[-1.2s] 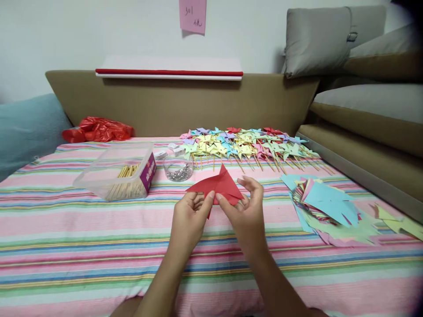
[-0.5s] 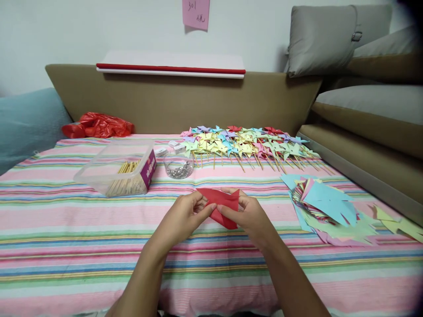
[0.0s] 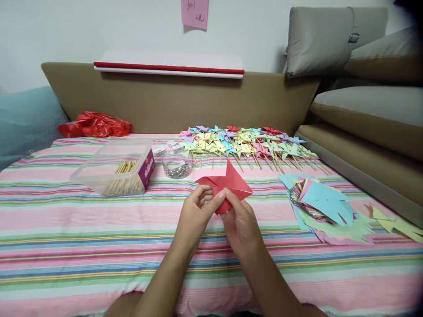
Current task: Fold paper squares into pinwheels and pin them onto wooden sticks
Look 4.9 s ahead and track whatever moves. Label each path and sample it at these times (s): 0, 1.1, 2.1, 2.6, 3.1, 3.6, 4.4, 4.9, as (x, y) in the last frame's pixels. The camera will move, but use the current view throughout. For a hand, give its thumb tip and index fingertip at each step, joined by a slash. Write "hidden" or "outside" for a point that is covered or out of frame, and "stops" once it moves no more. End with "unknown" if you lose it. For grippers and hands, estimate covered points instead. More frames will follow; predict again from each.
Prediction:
red paper pinwheel: (225, 187) (210, 184) (217, 186) (219, 187) (219, 195) (219, 192) (215, 188) (204, 185)
left hand: (224, 192)/(218, 192) (207, 186)/(203, 193) (218, 190)/(213, 199) (220, 191)/(214, 198) (216, 197)/(213, 204) (215, 193)/(211, 190) (214, 187)/(211, 192) (206, 185)/(202, 189)
right hand: (225, 188)/(222, 188) (217, 193)/(213, 194) (219, 191)/(223, 197) (220, 191)/(223, 198) (217, 197)/(219, 193) (219, 194)/(217, 192) (225, 190)/(225, 183) (210, 204)/(208, 197)

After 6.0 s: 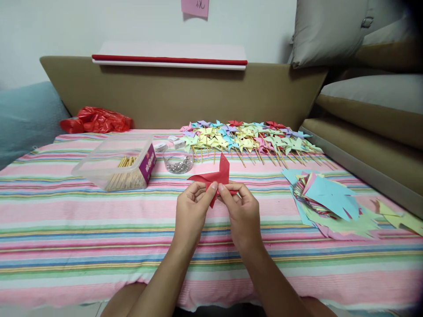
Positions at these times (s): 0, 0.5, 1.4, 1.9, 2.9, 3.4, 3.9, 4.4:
red paper pinwheel: (217, 180) (217, 180) (218, 180) (216, 181) (199, 181) (198, 184) (197, 181) (183, 174)
left hand: (219, 185)/(215, 191) (217, 183)/(214, 191) (219, 185)/(215, 193) (218, 184)/(213, 193) (192, 177)/(202, 187) (183, 184)/(209, 184) (181, 184)/(207, 185) (173, 171)/(187, 177)

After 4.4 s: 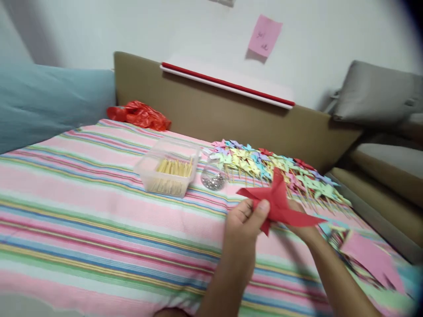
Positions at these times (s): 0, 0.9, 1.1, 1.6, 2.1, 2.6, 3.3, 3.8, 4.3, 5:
red paper pinwheel: (276, 204) (278, 201) (274, 201) (286, 211) (301, 220) (301, 222) (302, 225) (306, 228) (304, 230) (305, 233)
left hand: (271, 200)/(272, 206) (284, 203)/(269, 203) (280, 204)/(265, 206) (286, 215)/(276, 219) (310, 225)/(292, 230) (304, 228)/(294, 229) (303, 231)/(295, 228) (303, 232)/(300, 230) (299, 232)/(300, 231) (293, 234)/(302, 232)
right hand: (267, 203)/(268, 207) (287, 243)/(279, 227) (291, 240)/(280, 234) (300, 230)/(298, 231) (303, 230)/(299, 230) (306, 232)/(302, 232) (311, 232)/(311, 228) (312, 232)/(301, 223) (309, 233)/(303, 226) (310, 234)/(312, 234)

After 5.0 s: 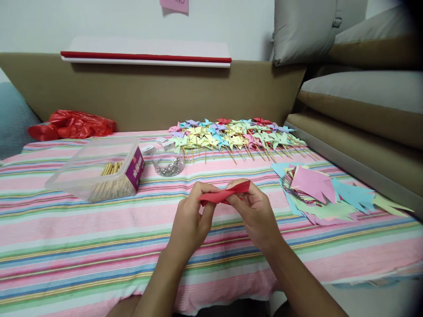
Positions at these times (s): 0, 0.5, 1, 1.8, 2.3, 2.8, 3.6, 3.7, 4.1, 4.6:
red paper pinwheel: (223, 194) (223, 203) (223, 192) (230, 177) (232, 175) (227, 177) (267, 177) (267, 184) (271, 187) (270, 194)
wooden stick: hidden hidden hidden hidden hidden (95, 147) (231, 174) (233, 174) (246, 185) (254, 186)
left hand: (215, 198)/(221, 194) (211, 204)/(223, 195) (210, 194)/(218, 191) (108, 156)/(106, 159) unknown
right hand: (225, 193)/(228, 192) (232, 199)/(229, 198) (225, 190)/(222, 190) (230, 176)/(228, 178) (233, 173)/(227, 174) (230, 174)/(223, 175) (262, 174)/(256, 178) (264, 178)/(257, 184) (271, 184)/(267, 185) (273, 187)/(273, 188)

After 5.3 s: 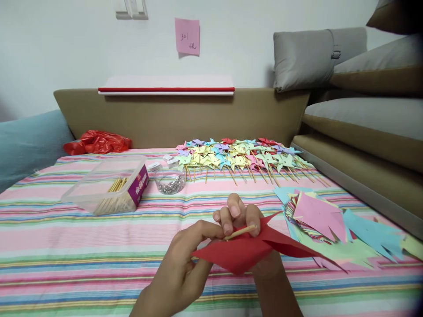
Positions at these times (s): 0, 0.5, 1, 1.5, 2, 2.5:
red paper pinwheel: (254, 246) (252, 244) (245, 234) (234, 218) (234, 204) (232, 205)
wooden stick: (235, 234) (235, 233) (234, 227) (230, 213) (219, 222) hidden
left hand: (211, 248)/(225, 244) (211, 246)/(227, 241) (212, 244)/(227, 239) (213, 234)/(221, 238) (216, 233)/(228, 226) (209, 232)/(229, 212)
right hand: (254, 225)/(256, 237) (254, 229)/(250, 233) (245, 227)/(245, 227) (234, 212)/(231, 214) (233, 205)/(226, 201) (232, 205)/(227, 200)

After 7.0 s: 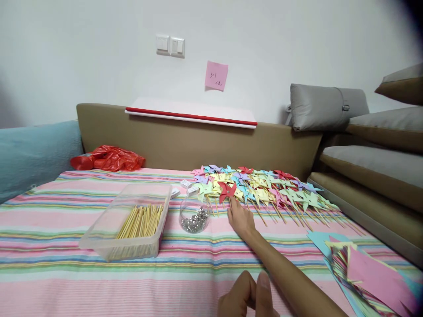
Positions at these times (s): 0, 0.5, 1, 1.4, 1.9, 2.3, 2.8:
pink paper square: (380, 277) (380, 277) (380, 277) (373, 273) (393, 272) outside outside
right hand: (231, 208)/(231, 199) (230, 207)/(229, 206) (294, 229)/(292, 228) (372, 289)/(363, 269) (413, 284)/(386, 271) outside (301, 287)/(284, 288)

